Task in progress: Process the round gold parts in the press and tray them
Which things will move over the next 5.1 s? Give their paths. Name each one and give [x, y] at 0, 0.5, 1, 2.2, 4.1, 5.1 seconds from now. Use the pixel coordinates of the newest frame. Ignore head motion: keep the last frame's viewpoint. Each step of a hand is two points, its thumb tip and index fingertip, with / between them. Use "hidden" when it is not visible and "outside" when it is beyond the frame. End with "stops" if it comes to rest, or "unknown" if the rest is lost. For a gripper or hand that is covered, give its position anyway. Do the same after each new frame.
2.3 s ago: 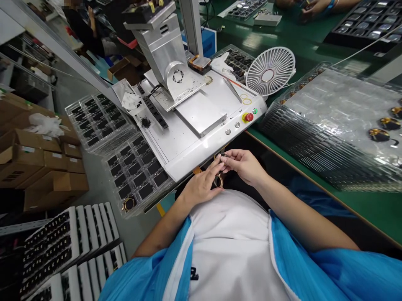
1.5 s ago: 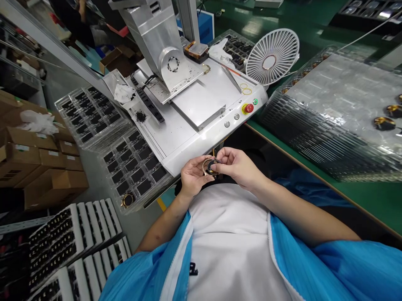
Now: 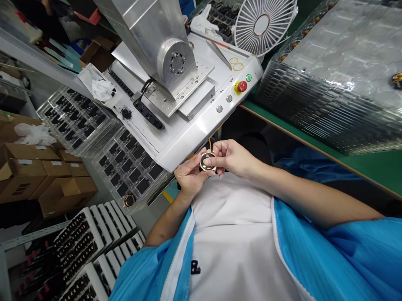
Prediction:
gold watch case: [208, 161] [190, 153] [198, 159] [201, 155] hidden hidden
round black watch screen: [209, 161] [191, 153] [197, 159] [201, 155] hidden hidden
left hand: [214, 174]/[200, 156] [191, 163]/[184, 146] [205, 169]/[183, 144] [211, 162]/[191, 146] unknown
right hand: [198, 167]/[215, 160] [183, 159]/[197, 153] [200, 81]/[219, 88] [198, 157]/[210, 156] [263, 140]/[268, 139] [224, 160]/[227, 159]

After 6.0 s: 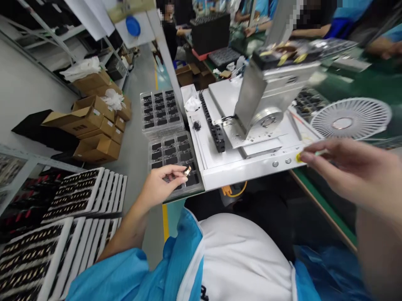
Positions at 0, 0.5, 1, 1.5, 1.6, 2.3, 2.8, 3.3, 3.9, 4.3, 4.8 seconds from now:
gold watch case: [187, 171] [195, 131] [255, 79] [341, 5] [341, 6] outside stops
gold watch case: [286, 50] [277, 54] [362, 101] [317, 180] [316, 177] [312, 167] [304, 168] [300, 170] [276, 200] [264, 194] [259, 198]
left hand: [186, 177]/[185, 169] [191, 138]/[188, 123] [311, 29]/[298, 35] [291, 51]/[278, 62] [291, 49]/[278, 61] [289, 91]/[288, 55] [281, 97]/[285, 57] [278, 153]/[302, 96] [274, 209]/[275, 190] [268, 199]/[265, 186] [265, 204]/[260, 191]
right hand: [301, 154]/[303, 151] [276, 60]/[272, 49] [370, 112]/[361, 99] [327, 179]/[317, 174] [325, 177]/[315, 172] [306, 169]/[310, 159] [296, 168]/[307, 150] [293, 171]/[303, 151] [268, 218]/[278, 191] outside outside

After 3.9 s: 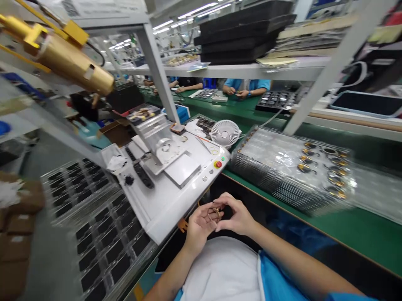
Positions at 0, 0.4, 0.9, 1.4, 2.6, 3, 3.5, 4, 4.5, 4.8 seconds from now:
gold watch case: [215, 215] [209, 214] [210, 220] [218, 214] [192, 234] [199, 236] [211, 237] [208, 234] [193, 224] [197, 227]
round black watch screen: [310, 145] [310, 145] [310, 142] [268, 164] [186, 217] [181, 211] [198, 208] [205, 209] [197, 220] [193, 231]
left hand: [215, 226]/[213, 205] [210, 219]/[208, 205] [213, 223]/[209, 212] [223, 221]/[220, 204] [191, 239]/[193, 210] [209, 248]/[188, 210] [222, 257]/[206, 214] [217, 242]/[210, 216] [196, 237]/[190, 216] [203, 243]/[192, 217]
right hand: [215, 237]/[213, 207] [269, 161]/[270, 157] [311, 147]/[309, 144] [265, 160]/[259, 157] [196, 164]/[202, 163] [195, 199]/[201, 199] [203, 205]/[204, 204] [204, 217]/[207, 209] [201, 219]/[208, 216] [195, 232]/[205, 220]

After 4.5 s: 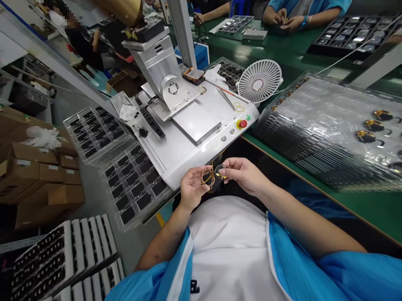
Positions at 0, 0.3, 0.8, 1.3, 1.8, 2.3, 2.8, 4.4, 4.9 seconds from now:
round black watch screen: [220, 171] [214, 181] [213, 182] [211, 180] [211, 180] [202, 177] [203, 175] hidden hidden
clear plastic tray: [134, 183] [134, 183] [134, 183] [134, 183] [134, 183] [134, 183] [134, 183] [115, 186] [50, 184]
left hand: [210, 188]/[204, 170] [216, 194]/[206, 172] [216, 194]/[205, 172] [214, 193]/[203, 172] [215, 191]/[204, 174] [208, 187]/[200, 167] [212, 183]/[193, 161] [162, 198]/[152, 186] [119, 192]/[87, 172]
right hand: [217, 174]/[223, 173] [210, 184]/[220, 176] [210, 184]/[217, 173] [206, 182]/[215, 171] [204, 184]/[218, 182] [214, 120]/[226, 124] [201, 166]/[215, 165] unknown

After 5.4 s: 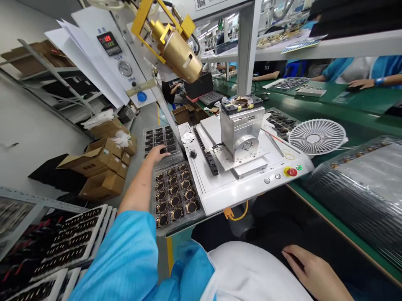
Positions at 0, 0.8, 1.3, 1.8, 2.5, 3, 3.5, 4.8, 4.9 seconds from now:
gold watch case: [241, 102] [241, 102] [241, 102] [245, 99] [307, 133] [309, 189] [297, 187] [296, 184] [296, 183]
clear plastic tray: [161, 157] [163, 142] stops
gold watch case: [182, 168] [183, 168] [188, 161] [189, 162] [243, 99] [247, 97] [253, 95] stops
right hand: [284, 253]/[280, 254] [268, 240]/[265, 245] [272, 209]/[269, 210] [241, 106]/[236, 104] [300, 146]/[297, 136] [307, 194]/[301, 190] [288, 189]/[297, 169] stops

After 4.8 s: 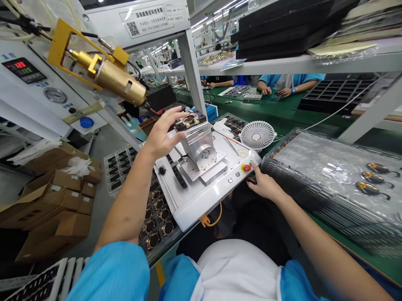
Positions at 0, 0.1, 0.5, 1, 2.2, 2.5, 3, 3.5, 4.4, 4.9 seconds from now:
gold watch case: [252, 178] [251, 177] [239, 200] [234, 208] [227, 217] [230, 221] [228, 230] [219, 221] [237, 235] [227, 230]
round black watch screen: [378, 168] [378, 168] [378, 168] [378, 168] [374, 169] [324, 176] [234, 205] [223, 206] [226, 196] [226, 204]
left hand: [189, 138]/[189, 121] [189, 162]/[190, 135] [229, 225]/[227, 204] [238, 221]/[231, 200] [230, 220]/[227, 208] [232, 223]/[231, 208] [229, 242]/[230, 208] [218, 227]/[221, 206] [242, 248]/[234, 209] [234, 242]/[231, 215]
right hand: [248, 182]/[250, 163] [248, 181]/[250, 163] [239, 202]/[239, 188] [236, 218]/[241, 199] [377, 181]/[372, 174] [323, 177]/[314, 171] [235, 204]/[229, 199] [226, 192]/[231, 195] [225, 202]/[224, 198] [224, 211]/[227, 205]

